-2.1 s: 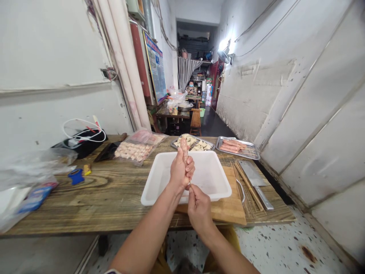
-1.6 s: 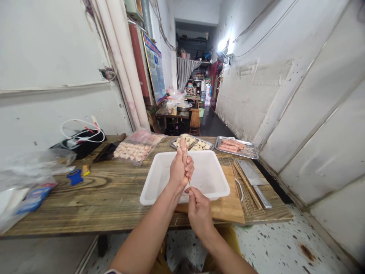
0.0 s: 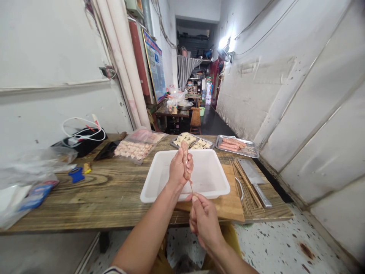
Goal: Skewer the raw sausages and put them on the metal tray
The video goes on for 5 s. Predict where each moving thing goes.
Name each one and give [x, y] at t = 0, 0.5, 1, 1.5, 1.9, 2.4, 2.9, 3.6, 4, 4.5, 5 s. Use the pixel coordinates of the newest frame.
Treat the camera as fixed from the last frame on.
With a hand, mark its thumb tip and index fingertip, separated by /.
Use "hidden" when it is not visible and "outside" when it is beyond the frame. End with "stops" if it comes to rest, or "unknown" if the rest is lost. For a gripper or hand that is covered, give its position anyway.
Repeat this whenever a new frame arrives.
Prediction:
raw pink sausage: [185, 160] [185, 159] [185, 157] [185, 157] [186, 159] [187, 158] [187, 161] [185, 166] [188, 168] [190, 169] [191, 167]
right hand: [193, 194]/[187, 199] [191, 193]/[184, 196] [190, 192]/[183, 197] [190, 190]/[183, 195] [190, 188]/[183, 192] [192, 186]/[186, 191] [194, 190]/[188, 190] [191, 192]/[185, 190] [194, 194]/[186, 195] [196, 195]/[188, 196] [195, 192]/[188, 195]

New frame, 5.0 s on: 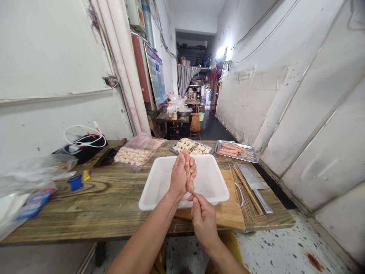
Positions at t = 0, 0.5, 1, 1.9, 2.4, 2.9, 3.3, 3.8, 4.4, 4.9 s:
raw pink sausage: [189, 173] [188, 171] [186, 172] [190, 174] [183, 167] [184, 173] [187, 181] [188, 182] [187, 180] [188, 176]
bamboo skewer: [194, 196] [193, 192] [194, 199] [194, 197] [190, 195] [190, 197] [192, 202] [192, 203] [193, 206] [196, 200]
left hand: [183, 153]/[190, 154] [183, 152]/[190, 154] [182, 152]/[189, 153] [185, 154]/[192, 157] [175, 148]/[183, 147] [178, 153]/[189, 155] [186, 158]/[188, 160] [186, 159]/[186, 162] [182, 159]/[190, 159] [185, 159]/[192, 155]
right hand: [193, 198]/[187, 202] [193, 193]/[186, 197] [194, 203]/[186, 210] [194, 199]/[187, 203] [191, 198]/[184, 200] [189, 200]/[184, 206] [191, 207]/[186, 213] [193, 207]/[185, 212] [193, 208]/[187, 216] [196, 203]/[189, 208]

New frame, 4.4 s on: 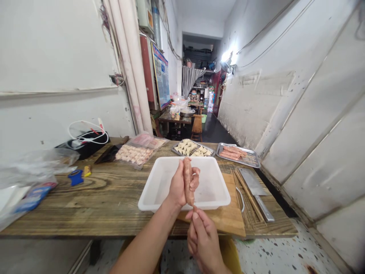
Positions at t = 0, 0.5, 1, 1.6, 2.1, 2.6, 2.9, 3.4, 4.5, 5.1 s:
raw pink sausage: [188, 182] [190, 178] [194, 176] [196, 173] [198, 172] [189, 165] [190, 166] [190, 168] stops
bamboo skewer: [194, 209] [197, 203] [198, 201] [199, 198] [200, 196] [197, 193] stops
left hand: [184, 160]/[192, 161] [187, 160]/[195, 157] [193, 157]/[198, 157] [194, 154]/[200, 156] [195, 154]/[201, 156] [184, 147]/[191, 149] [187, 148]/[194, 149] [186, 149]/[193, 150] [190, 152]/[195, 158] [190, 152]/[195, 159]
right hand: [194, 211]/[187, 219] [196, 206]/[189, 211] [198, 204]/[191, 210] [198, 203]/[191, 208] [200, 198]/[193, 206] [197, 199]/[190, 202] [197, 196]/[190, 199] [197, 199]/[192, 205] stops

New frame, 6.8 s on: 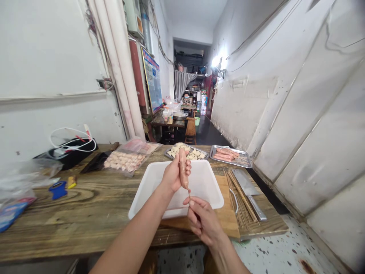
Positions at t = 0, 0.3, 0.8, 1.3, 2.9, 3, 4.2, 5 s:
raw pink sausage: [183, 169] [183, 174] [181, 176] [185, 175] [184, 178] stops
bamboo skewer: [189, 196] [187, 201] [186, 201] [189, 200] [191, 203] [191, 201] [189, 204] [194, 205]
left hand: [180, 152]/[188, 152] [182, 154]/[185, 155] [176, 154]/[181, 159] [181, 155]/[187, 160] stops
right hand: [190, 199]/[186, 203] [188, 206]/[183, 209] [188, 203]/[183, 211] [190, 203]/[186, 211] [191, 207]/[184, 213] [192, 205]/[185, 212] [188, 209]/[187, 220] [194, 210]/[184, 213]

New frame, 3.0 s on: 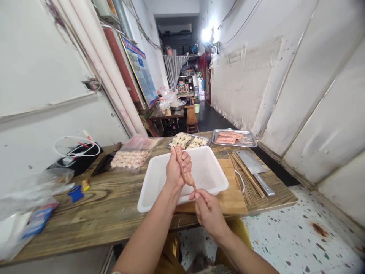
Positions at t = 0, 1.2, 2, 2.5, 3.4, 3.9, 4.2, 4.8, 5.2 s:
raw pink sausage: [183, 166] [183, 167] [185, 168] [183, 167] [185, 165] [182, 161] [186, 159] [184, 162] [185, 163]
left hand: [175, 146]/[182, 151] [173, 145]/[182, 149] [176, 145]/[184, 151] [172, 145]/[180, 151] [174, 147]/[183, 151] [170, 145]/[181, 148] [179, 149]/[190, 151] [176, 144]/[186, 146] [177, 144]/[183, 150]
right hand: [195, 193]/[190, 199] [191, 198]/[192, 207] [198, 197]/[190, 201] [194, 195]/[188, 200] [194, 187]/[189, 193] [196, 191]/[190, 196] [196, 190]/[190, 195] [198, 194]/[192, 203] [197, 193]/[192, 199]

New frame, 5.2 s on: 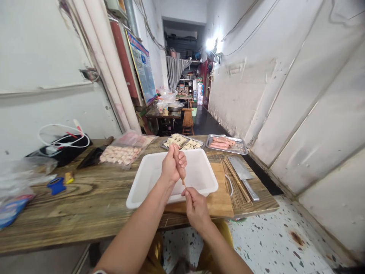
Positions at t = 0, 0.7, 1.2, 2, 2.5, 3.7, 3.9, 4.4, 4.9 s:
raw pink sausage: [179, 162] [179, 166] [179, 166] [180, 168] [177, 169] [179, 168] [180, 169] [180, 165] [179, 161]
bamboo skewer: [185, 186] [185, 186] [183, 187] [183, 188] [183, 193] [182, 192] [183, 193] [185, 187] [184, 185]
left hand: [173, 143]/[178, 149] [174, 145]/[179, 154] [172, 145]/[178, 154] [173, 148]/[180, 157] [172, 148]/[178, 148] [175, 147]/[180, 154] [177, 148]/[181, 156] [175, 146]/[184, 149] [173, 147]/[182, 157]
right hand: [188, 191]/[182, 197] [188, 190]/[180, 192] [185, 189]/[178, 194] [185, 190]/[178, 194] [185, 199]/[178, 201] [182, 199]/[177, 206] [183, 198]/[178, 206] [186, 190]/[182, 196] [185, 190]/[180, 196]

